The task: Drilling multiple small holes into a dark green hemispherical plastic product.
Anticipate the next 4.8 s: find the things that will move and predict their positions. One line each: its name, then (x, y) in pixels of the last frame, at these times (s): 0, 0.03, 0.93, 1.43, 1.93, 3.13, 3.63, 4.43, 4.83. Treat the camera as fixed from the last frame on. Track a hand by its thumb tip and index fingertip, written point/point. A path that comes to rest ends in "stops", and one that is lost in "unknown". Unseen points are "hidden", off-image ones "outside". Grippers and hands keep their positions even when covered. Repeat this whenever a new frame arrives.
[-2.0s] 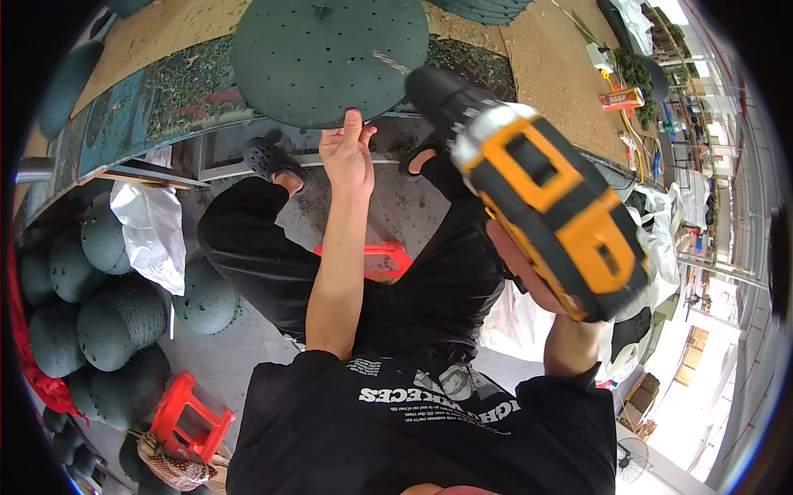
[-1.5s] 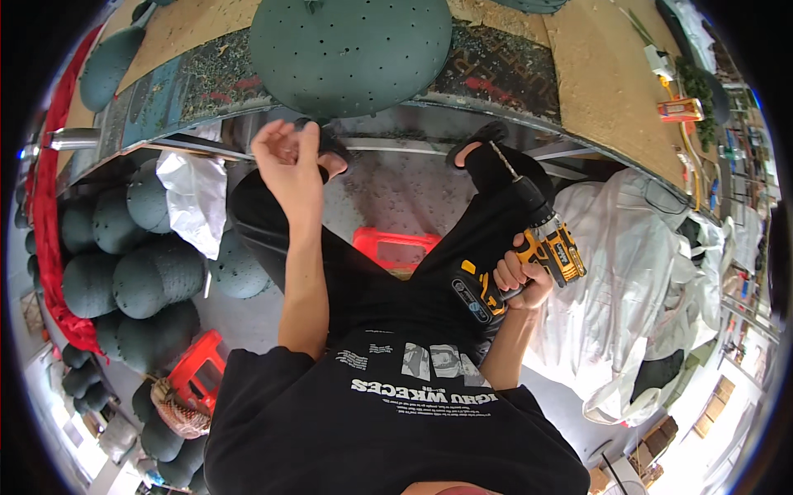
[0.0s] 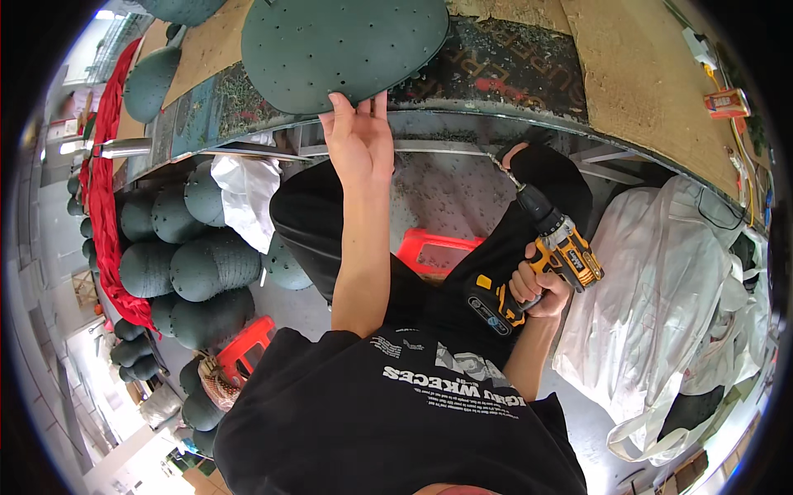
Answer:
dark green perforated plastic dome: (342, 40) (341, 38) (359, 60) (364, 69) (367, 69) (377, 66) (373, 67) (376, 66) (372, 74)
orange and black cordless drill: (564, 247) (564, 247) (563, 251) (515, 252) (491, 246) (473, 230) (519, 283) (519, 288) (549, 259)
left hand: (333, 98)/(339, 82) (327, 95)/(334, 78) (278, 120)/(290, 108) (368, 134)/(386, 132) (381, 131)/(391, 123) (395, 130)/(393, 125) (391, 133)/(386, 119) (397, 131)/(397, 126) (389, 131)/(389, 122)
right hand: (545, 276)/(532, 250) (545, 276)/(531, 251) (542, 279)/(529, 252) (474, 268)/(478, 239) (452, 263)/(456, 244) (435, 243)/(435, 231) (471, 293)/(474, 276) (477, 295)/(481, 266) (511, 280)/(502, 250)

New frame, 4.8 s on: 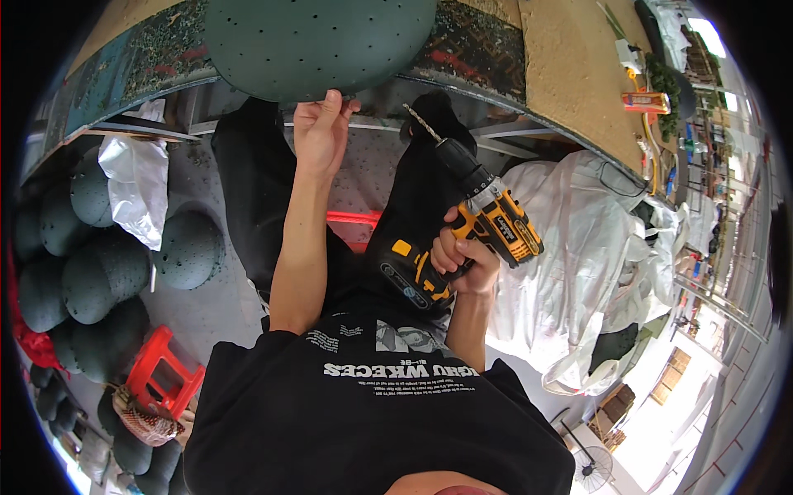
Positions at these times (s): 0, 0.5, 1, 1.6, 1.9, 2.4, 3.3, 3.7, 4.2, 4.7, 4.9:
dark green perforated plastic dome: (320, 30) (318, 36) (315, 34) (310, 36) (306, 37) (300, 36) (302, 34) (300, 24) (291, 17) (293, 17) (298, 26)
orange and black cordless drill: (498, 220) (489, 204) (490, 206) (485, 204) (483, 203) (482, 202) (480, 203) (477, 200) (479, 195) (485, 212) (485, 234)
left hand: (333, 90)/(335, 80) (321, 91)/(324, 75) (313, 86)/(320, 74) (306, 90)/(311, 75) (296, 89)/(305, 75) (274, 92)/(293, 78) (280, 94)/(301, 79) (302, 92)/(305, 75) (316, 89)/(317, 81) (326, 84)/(310, 78) (329, 90)/(304, 82)
right hand: (464, 241)/(447, 214) (469, 224)/(450, 203) (468, 222)/(450, 201) unknown

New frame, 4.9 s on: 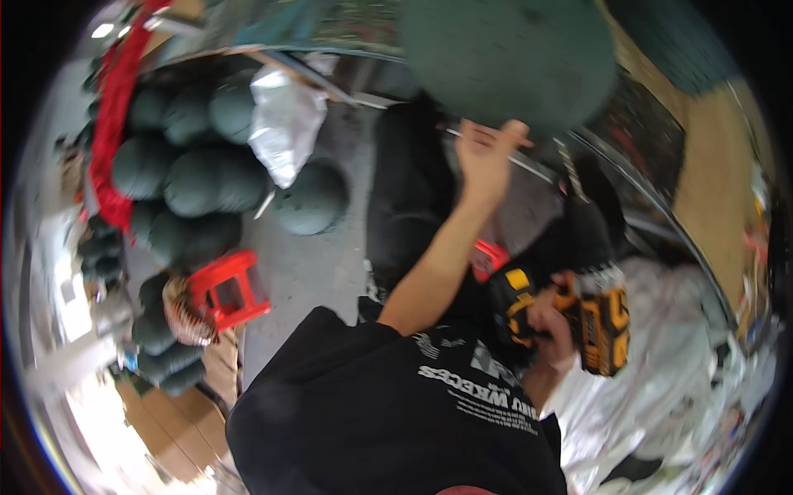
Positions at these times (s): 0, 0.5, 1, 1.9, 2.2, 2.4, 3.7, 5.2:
dark green perforated plastic dome: (508, 52) (504, 61) (504, 65) (511, 52) (511, 44) (509, 43) (528, 60) (531, 64)
orange and black cordless drill: (601, 316) (545, 296) (519, 291) (508, 284) (511, 271) (512, 265) (595, 328) (623, 301)
left hand: (521, 125)/(499, 107) (520, 120)/(503, 109) (521, 117)/(504, 108) (515, 126)/(501, 108) (518, 136)/(507, 114) (517, 136)/(504, 114) (548, 144)/(552, 136) (552, 144)/(555, 145)
right hand: (545, 309)/(556, 274) (503, 297)/(512, 280) (485, 286)/(497, 266) (507, 266)/(502, 255) (500, 265)/(501, 252) (498, 262)/(502, 248) (550, 314)/(570, 289) (559, 298)/(570, 281)

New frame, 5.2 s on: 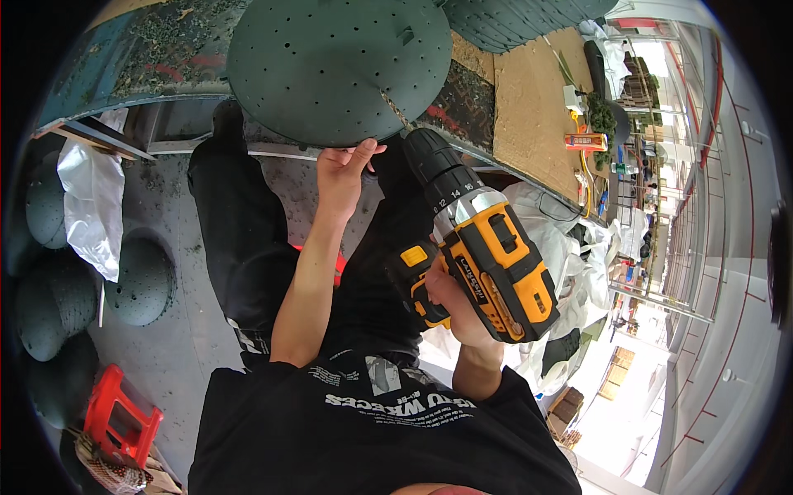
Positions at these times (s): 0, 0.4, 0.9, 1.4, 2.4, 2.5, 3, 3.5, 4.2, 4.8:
dark green perforated plastic dome: (338, 66) (338, 66) (337, 63) (340, 66) (313, 66) (313, 66) (314, 60) (322, 30) (335, 60) (335, 67)
orange and black cordless drill: (491, 251) (495, 254) (485, 249) (453, 195) (474, 269) (470, 269) (466, 264) (462, 267) (463, 273) (455, 257)
left hand: (371, 140)/(373, 139) (371, 140)/(373, 139) (371, 135)/(370, 135) (376, 146)/(374, 148) (303, 188)/(315, 166) (299, 188)/(310, 165) (337, 146)/(340, 126) (323, 103)/(324, 81) (327, 137)/(332, 120) (328, 143)/(336, 124)
right hand: (434, 274)/(439, 257) (440, 274)/(439, 253) (437, 282)/(446, 241) (419, 233)/(427, 207) (444, 287)/(439, 266) (440, 286)/(435, 265) (439, 280)/(434, 260) (435, 285)/(430, 264) (432, 288)/(430, 266) (418, 270)/(422, 258)

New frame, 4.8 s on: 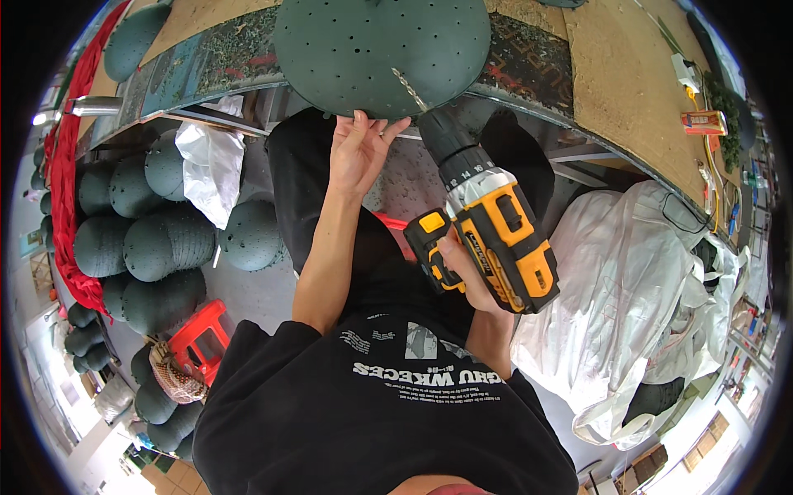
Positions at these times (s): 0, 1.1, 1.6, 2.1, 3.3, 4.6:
dark green perforated plastic dome: (382, 45) (383, 49) (370, 46) (367, 50) (398, 56) (407, 61)
orange and black cordless drill: (498, 233) (482, 255) (492, 262) (504, 259) (512, 269) (489, 187)
left hand: (359, 110)/(366, 93) (363, 111)/(363, 92) (351, 113)/(345, 98) (334, 109)/(333, 91) (407, 121)/(403, 115) (423, 119)/(415, 112)
right hand: (448, 241)/(453, 227) (434, 264)/(443, 248) (443, 268)/(450, 259) (455, 265)/(463, 242) (470, 271)/(445, 248) (459, 216)/(463, 184)

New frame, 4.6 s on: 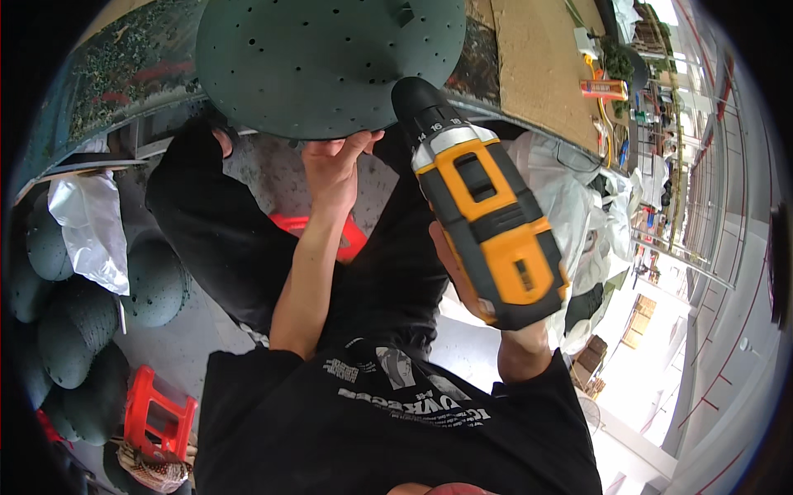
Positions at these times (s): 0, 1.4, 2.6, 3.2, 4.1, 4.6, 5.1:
dark green perforated plastic dome: (330, 54) (342, 31) (301, 28) (304, 28) (319, 29) (342, 30) (354, 35)
orange and black cordless drill: (483, 210) (498, 245) (493, 255) (501, 253) (478, 257) stops
left hand: (367, 127)/(359, 119) (335, 134)/(342, 109) (207, 130)/(225, 97) (214, 132)/(234, 95) (234, 132)/(250, 96) (270, 94)/(284, 59) (285, 111)/(301, 82)
right hand: (452, 238)/(460, 212) (467, 262)/(471, 246) (463, 269)/(468, 251) (473, 264)/(476, 251) (445, 276)/(451, 259) (445, 274)/(448, 249) (443, 274)/(443, 249)

